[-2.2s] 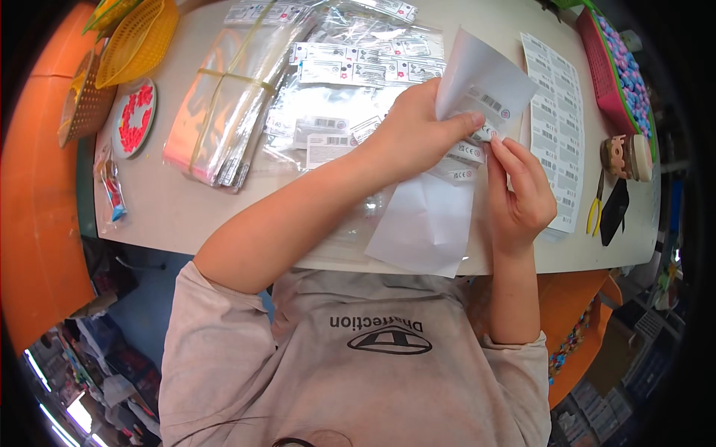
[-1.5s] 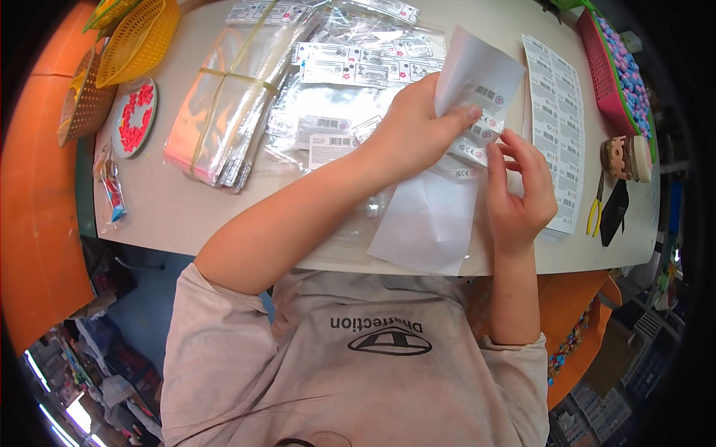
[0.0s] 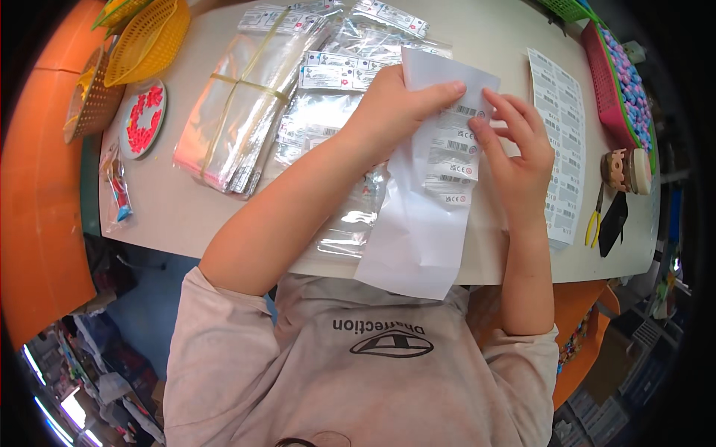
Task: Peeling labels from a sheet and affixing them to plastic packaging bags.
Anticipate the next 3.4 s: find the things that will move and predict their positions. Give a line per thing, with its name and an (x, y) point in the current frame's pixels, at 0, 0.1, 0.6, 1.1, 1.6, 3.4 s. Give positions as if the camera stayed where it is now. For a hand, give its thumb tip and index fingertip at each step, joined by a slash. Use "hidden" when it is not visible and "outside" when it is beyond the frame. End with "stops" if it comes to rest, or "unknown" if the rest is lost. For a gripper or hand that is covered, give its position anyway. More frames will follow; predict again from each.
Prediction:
white label backing sheet: (434, 177) (435, 177) (407, 136) (355, 120) (351, 109) (395, 177)
white barcode sticker: (461, 120) (461, 118) (408, 43) hidden hidden (428, 104)
left hand: (460, 88)/(455, 86) (458, 83)/(456, 85) (355, 12)/(384, 15) outside (206, 9)/outside (412, 86)/(406, 75)
right hand: (477, 123)/(485, 92) (483, 120)/(488, 94) (460, 206)/(488, 165) (468, 195)/(481, 176) (500, 164)/(506, 153) (426, 118)/(423, 97)

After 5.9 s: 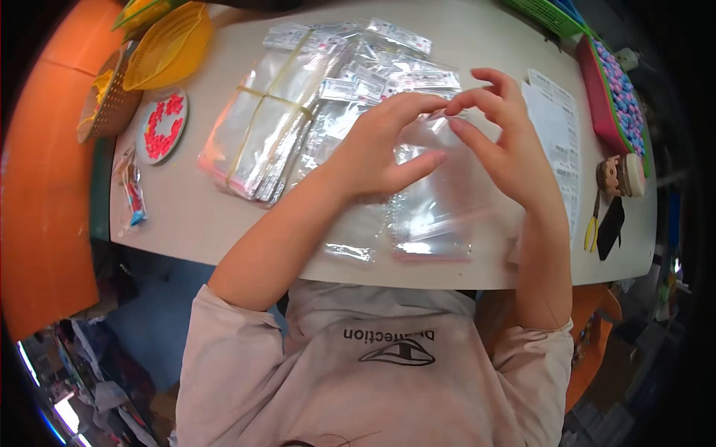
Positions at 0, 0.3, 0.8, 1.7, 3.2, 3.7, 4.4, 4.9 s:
white barcode sticker: (437, 114) (420, 112) (431, 90) (504, 110) (437, 150) stops
left hand: (440, 142)/(439, 100) (424, 124)/(425, 114) (411, 106)/(415, 102) (400, 129)/(403, 85) (413, 186)/(424, 119) (413, 183)/(420, 116) stops
right hand: (468, 124)/(464, 109) (436, 113)/(426, 97) (457, 104)/(453, 100) (510, 110)/(496, 110) (452, 142)/(456, 158) stops

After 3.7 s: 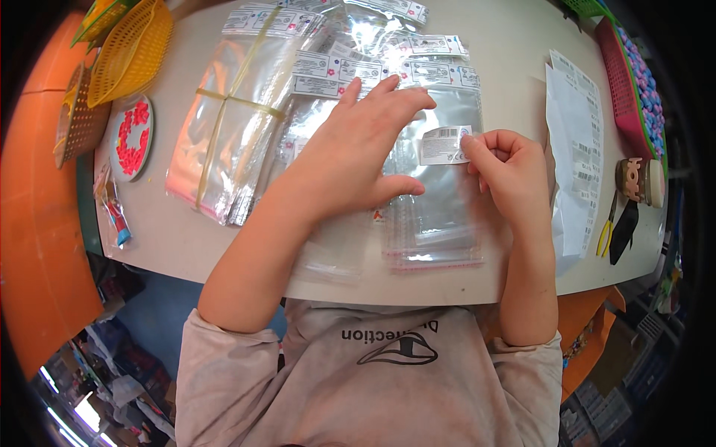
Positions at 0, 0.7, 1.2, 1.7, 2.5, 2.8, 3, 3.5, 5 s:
white barcode sticker: (445, 145) (452, 145) (449, 147) (446, 148) (446, 148) (445, 147) (445, 147) (449, 148) (340, 151)
clear plastic bag with printed header: (436, 168) (436, 168) (436, 168) (436, 168) (436, 168) (436, 168) (436, 168) (436, 168) (331, 163)
left hand: (418, 186)/(428, 105) (415, 183)/(427, 105) (415, 186)/(426, 100) (418, 188)/(426, 104) (409, 181)/(436, 133) (407, 183)/(429, 139) (404, 184)/(424, 138) (408, 195)/(416, 114) (311, 35)/(307, 25)
right hand: (466, 138)/(469, 155) (474, 137)/(476, 155) (469, 138)/(473, 155) (465, 144)/(470, 158) (466, 144)/(472, 156) (466, 143)/(472, 155) (466, 144)/(473, 155) (477, 147)/(500, 148) (373, 145)/(386, 113)

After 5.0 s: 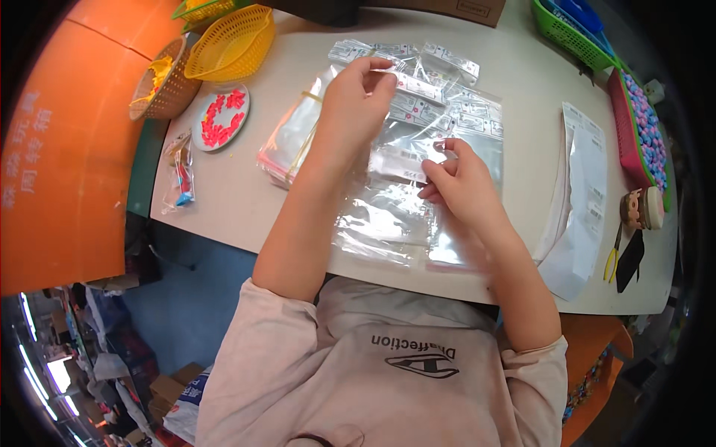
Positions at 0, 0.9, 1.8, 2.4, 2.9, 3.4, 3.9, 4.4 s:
white barcode sticker: (401, 164) (396, 167) (396, 167) (385, 160) (376, 153) (366, 148) stops
clear plastic bag with printed header: (392, 173) (389, 179) (389, 179) (372, 182) (374, 165) (363, 162) stops
banded bundle of plastic bags: (304, 117) (328, 123) (273, 136) (269, 134) (269, 134) (283, 132) (286, 119) (337, 106)
left hand: (394, 75)/(390, 68) (332, 119)/(304, 119) (264, 134)/(266, 127) (380, 146)/(385, 121) (379, 136)/(371, 108) (310, 134)/(252, 97) (297, 126)/(247, 80) (334, 119)/(329, 65)
right hand: (424, 165)/(435, 146) (406, 189)/(441, 140) (414, 184)/(439, 133) (382, 166)/(379, 114) (436, 162)/(436, 122) (398, 187)/(392, 146) (399, 187)/(392, 144) (404, 187)/(395, 142)

